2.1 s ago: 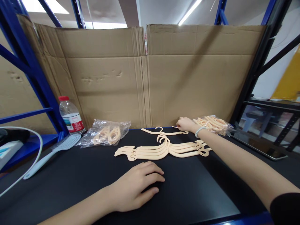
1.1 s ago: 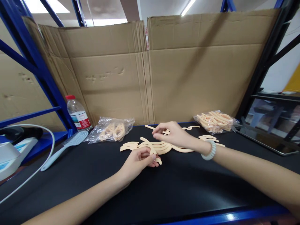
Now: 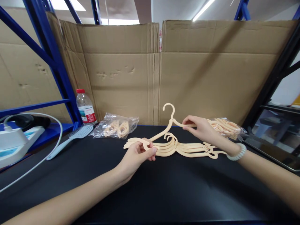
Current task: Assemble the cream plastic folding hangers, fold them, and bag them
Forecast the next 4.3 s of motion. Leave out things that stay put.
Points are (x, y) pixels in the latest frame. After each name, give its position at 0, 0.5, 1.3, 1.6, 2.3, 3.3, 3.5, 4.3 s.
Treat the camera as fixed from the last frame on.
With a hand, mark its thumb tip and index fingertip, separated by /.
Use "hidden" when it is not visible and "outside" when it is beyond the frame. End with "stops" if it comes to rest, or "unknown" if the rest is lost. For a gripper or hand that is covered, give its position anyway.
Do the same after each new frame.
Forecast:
cream plastic folding hanger: (171, 122) (188, 133) (194, 142) (194, 143) (194, 148) (192, 132) (183, 141) (178, 151)
cream plastic hanger end piece: (143, 144) (140, 136) (144, 137) (145, 137) (142, 139) (143, 139) (138, 155) (137, 148)
left hand: (159, 148)/(154, 150) (153, 141)/(151, 143) (154, 146)/(150, 147) (154, 147)/(151, 148) (153, 151)/(149, 150) (163, 158)/(157, 162) (170, 187)/(178, 184) (168, 181)/(171, 156)
right hand: (184, 127)/(184, 126) (195, 141)/(191, 140) (198, 147)/(195, 147) (198, 148)/(196, 147) (198, 150)/(196, 151) (198, 143)/(196, 139) (192, 149)/(189, 148) (189, 159)/(184, 145)

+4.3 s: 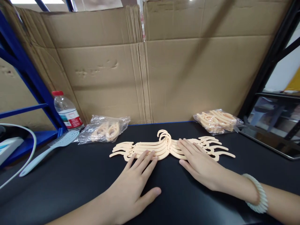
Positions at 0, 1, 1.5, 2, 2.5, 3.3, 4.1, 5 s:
cream plastic folding hanger: (169, 152) (167, 145) (167, 145) (167, 145) (168, 145) (169, 142) stops
cream plastic folding hanger: (169, 148) (167, 142) (167, 142) (167, 142) (168, 141) (169, 139) stops
stack of cream plastic hangers: (168, 143) (166, 137) (166, 137) (166, 137) (168, 137) (169, 134) stops
left hand: (157, 189)/(161, 159) (155, 174)/(158, 151) (154, 173)/(157, 151) (155, 172)/(157, 151) (142, 152)/(142, 138) (143, 150)/(143, 138) (142, 150)/(142, 138) (143, 152)/(145, 141)
right hand: (181, 160)/(176, 144) (248, 118)/(252, 120) unknown

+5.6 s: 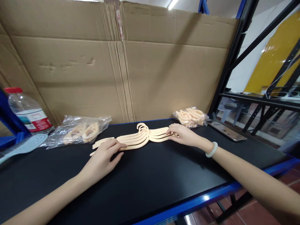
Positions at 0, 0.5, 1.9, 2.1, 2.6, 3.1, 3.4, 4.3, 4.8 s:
cream plastic folding hanger: (149, 139) (148, 140) (147, 137) (147, 137) (147, 137) (146, 132) (152, 121) (144, 134) (144, 133)
cream plastic hanger end piece: (95, 153) hidden (101, 146) (101, 146) (101, 146) (102, 151) (104, 141) hidden hidden
stack of cream plastic hangers: (149, 132) (146, 133) (136, 131) stops
left hand: (121, 151)/(127, 149) (117, 149)/(125, 149) (131, 167)/(137, 146) (131, 176)/(144, 159) (129, 169)/(142, 160) (127, 166)/(136, 156) (124, 155)/(128, 149) (122, 150)/(127, 144) (123, 150)/(127, 145)
right hand: (168, 137)/(168, 137) (173, 130)/(171, 130) (163, 141)/(160, 129) (168, 137)/(161, 133) (165, 139)/(163, 138) (166, 137)/(165, 138) (167, 132)/(165, 129) (167, 135)/(165, 135) (168, 131)/(171, 129)

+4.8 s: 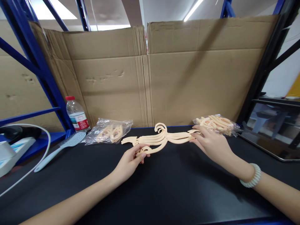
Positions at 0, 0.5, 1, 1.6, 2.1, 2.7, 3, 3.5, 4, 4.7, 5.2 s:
cream plastic folding hanger: (167, 138) (166, 138) (170, 159) (164, 167) (165, 166) (163, 163) (166, 167) (164, 168) (163, 165) (161, 163) (161, 163)
left hand: (148, 153)/(150, 148) (148, 152)/(150, 147) (149, 150)/(148, 145) (155, 152)/(153, 153) (157, 161)/(153, 157) (157, 159)/(152, 158) (157, 162)/(159, 154) (157, 174)/(161, 156) (158, 178)/(159, 158) (155, 176)/(159, 158) (155, 176)/(159, 161)
right hand: (192, 138)/(194, 136) (190, 141)/(187, 133) (187, 142)/(185, 135) (176, 169)/(169, 168) (178, 183)/(161, 161) (178, 178)/(165, 165) (179, 180)/(164, 164) (179, 177)/(167, 158) (181, 180)/(167, 167) stops

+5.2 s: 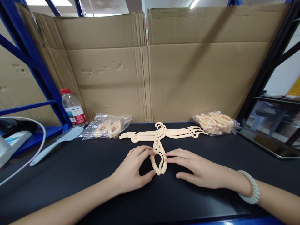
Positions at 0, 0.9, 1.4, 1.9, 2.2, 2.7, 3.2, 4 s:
cream plastic folding hanger: (165, 135) (165, 135) (165, 135) (165, 135) (165, 135) (165, 135) (165, 135) (165, 127)
left hand: (153, 171)/(157, 156) (145, 163)/(155, 154) (147, 162)/(155, 156) (147, 162)/(155, 157) (147, 161)/(154, 157) (147, 160)/(154, 157) (146, 159)/(153, 155) (146, 156)/(150, 151)
right hand: (179, 176)/(164, 162) (179, 174)/(164, 159) (179, 170)/(164, 161) (178, 170)/(164, 160) (178, 171)/(165, 161) (178, 170)/(167, 160) (194, 135)/(189, 132) (190, 135)/(190, 136)

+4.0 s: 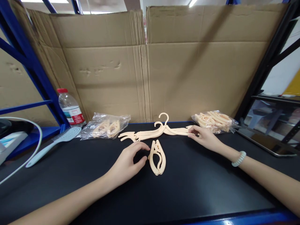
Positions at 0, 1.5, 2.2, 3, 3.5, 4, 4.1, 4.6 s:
cream plastic folding hanger: (165, 127) (162, 129) (161, 128) (162, 129) (164, 135) (176, 162) (173, 169) (162, 161)
left hand: (145, 156)/(150, 151) (143, 145)/(145, 137) (142, 145)/(144, 137) (142, 145)/(144, 137) (143, 143)/(144, 137) (151, 151)/(148, 139) (153, 152)/(149, 140) (154, 155)/(150, 150)
right hand: (189, 134)/(190, 135) (192, 133)/(188, 135) (191, 136)/(183, 131) (188, 138)/(184, 125) (192, 132)/(184, 128) (188, 131)/(189, 128) (184, 138)/(187, 136) (179, 172)/(162, 156)

